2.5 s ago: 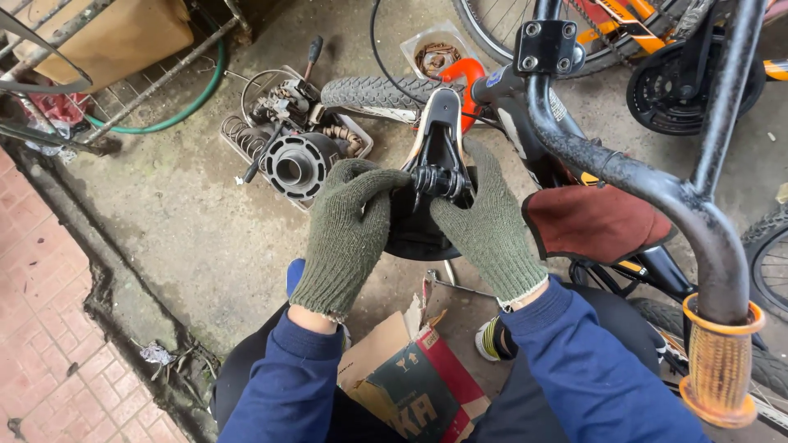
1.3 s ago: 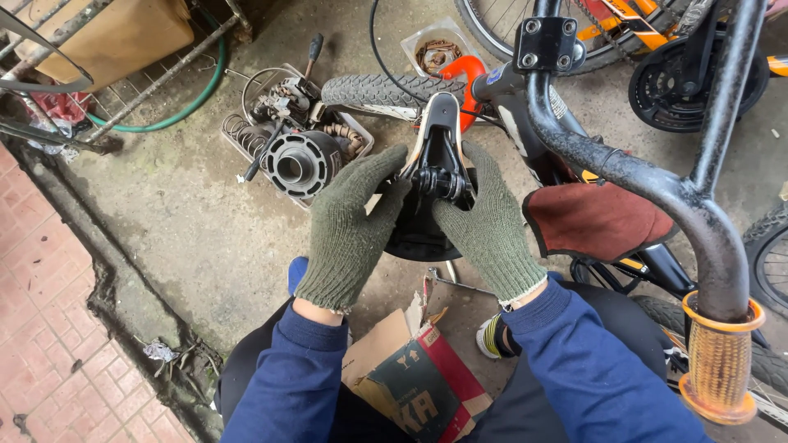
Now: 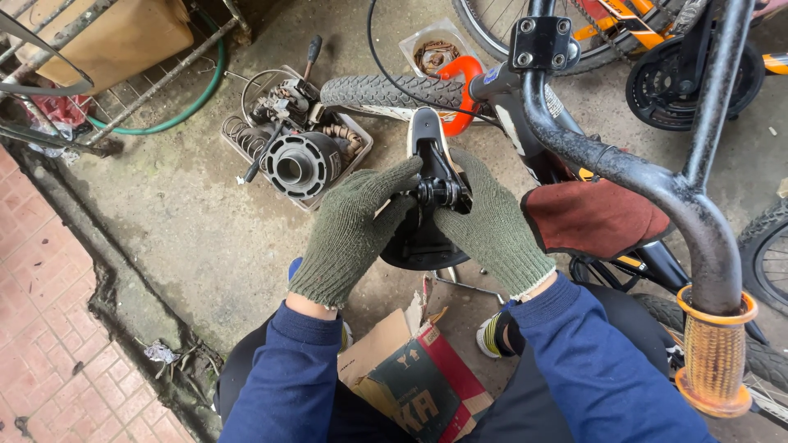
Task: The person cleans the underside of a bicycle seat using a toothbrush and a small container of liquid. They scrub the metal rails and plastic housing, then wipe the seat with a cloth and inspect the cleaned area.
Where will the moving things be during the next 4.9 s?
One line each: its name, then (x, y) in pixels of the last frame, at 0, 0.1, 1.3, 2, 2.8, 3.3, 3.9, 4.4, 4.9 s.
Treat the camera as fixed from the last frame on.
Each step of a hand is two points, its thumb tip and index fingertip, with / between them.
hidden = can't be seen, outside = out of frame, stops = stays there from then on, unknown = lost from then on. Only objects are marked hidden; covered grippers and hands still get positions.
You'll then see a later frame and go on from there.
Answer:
left hand: (412, 199)/(418, 168) (414, 199)/(421, 167) (399, 179)/(385, 136) (408, 188)/(400, 141) (402, 193)/(410, 155) (404, 198)/(411, 162) (404, 194)/(401, 145) (401, 194)/(394, 133) (405, 194)/(392, 137)
right hand: (439, 216)/(451, 156) (439, 215)/(449, 156) (443, 205)/(459, 148) (443, 203)/(462, 147) (441, 198)/(464, 155) (441, 205)/(461, 179) stops

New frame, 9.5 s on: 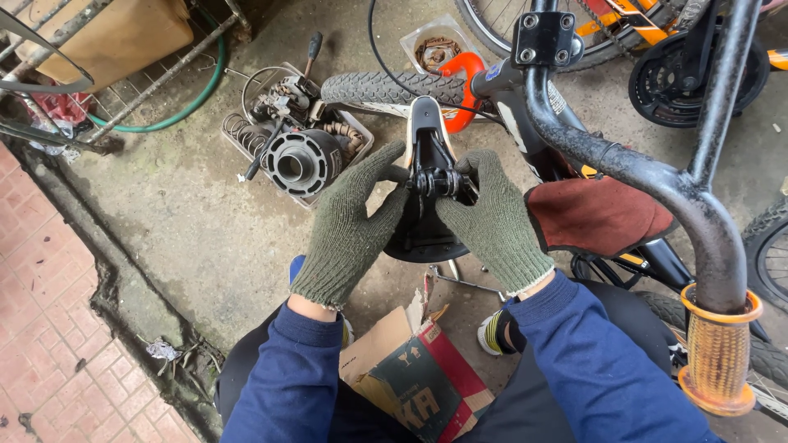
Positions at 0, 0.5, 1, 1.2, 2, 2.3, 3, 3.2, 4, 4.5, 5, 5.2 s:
left hand: (404, 193)/(400, 144) (408, 192)/(398, 140) (410, 194)/(400, 138) (407, 193)/(402, 141) (414, 200)/(408, 157) (405, 190)/(404, 160) (396, 182)/(389, 146) (394, 178)/(391, 149) (395, 170)/(388, 152) (399, 182)/(383, 150) (398, 177)/(386, 146) (398, 180)/(383, 143)
right hand: (442, 202)/(458, 170) (441, 203)/(458, 172) (441, 203)/(457, 171) (441, 204)/(458, 172) (448, 199)/(469, 171) (431, 210)/(454, 165) (433, 186)/(465, 151) (431, 188)/(465, 152) (432, 194)/(462, 156) stops

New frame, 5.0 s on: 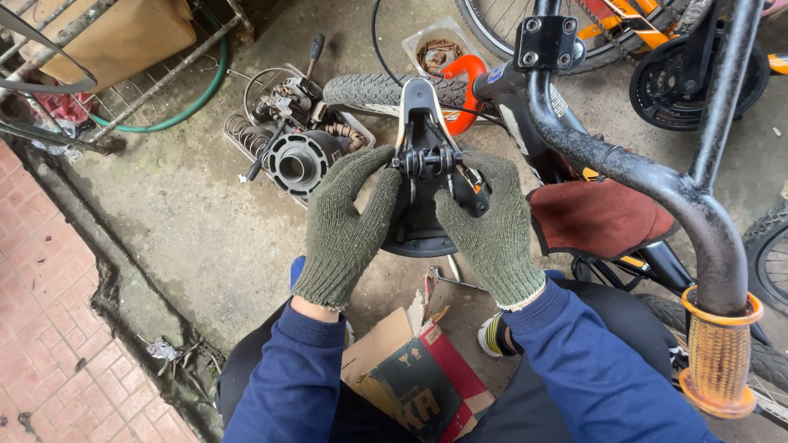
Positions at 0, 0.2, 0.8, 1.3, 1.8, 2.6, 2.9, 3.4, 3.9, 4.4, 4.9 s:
black bicycle seat with metal clamp: (424, 180) (424, 180) (422, 182) (415, 220) (412, 219) (406, 224) (405, 224) (405, 224) (407, 225) (408, 226) (403, 216)
left hand: (400, 176)/(389, 145) (400, 180)/(386, 143) (356, 145)/(360, 123) (363, 153)/(419, 143) (385, 179)/(422, 158) (406, 192)/(411, 157) (410, 199)/(406, 159) (413, 212)/(397, 164) (416, 222)/(391, 168) (420, 223)/(390, 169) (363, 167)/(400, 158)
right hand: (437, 192)/(470, 156) (438, 193)/(470, 156) (448, 198)/(473, 159) (447, 224)/(463, 172) (434, 218)/(455, 171) (412, 225)/(400, 193) (411, 225)/(403, 195) (418, 231)/(402, 196) (421, 236)/(392, 190) (417, 232)/(405, 199) (431, 227)/(451, 147)

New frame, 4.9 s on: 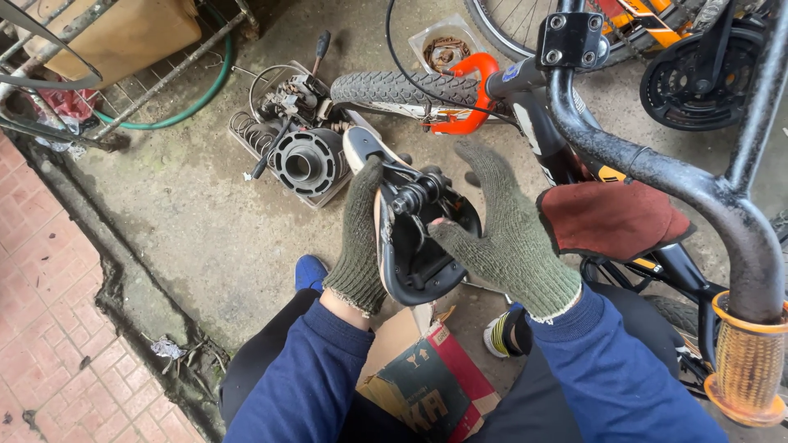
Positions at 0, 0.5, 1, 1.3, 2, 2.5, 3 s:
black bicycle seat with metal clamp: (412, 220) (406, 208) (453, 241) (469, 273) (425, 204) (408, 192) (413, 188)
left hand: (372, 170)/(409, 160) (352, 170)/(387, 151) (305, 140)/(408, 152) (425, 212)/(447, 230) (388, 186)/(427, 174) (367, 171)/(408, 151) (371, 169)/(423, 151)
right hand: (441, 232)/(463, 151) (467, 193)/(463, 171) (485, 175)/(468, 154) (469, 208)/(450, 194) (520, 155)/(505, 142) (459, 210)/(461, 183) (479, 193)/(481, 159)

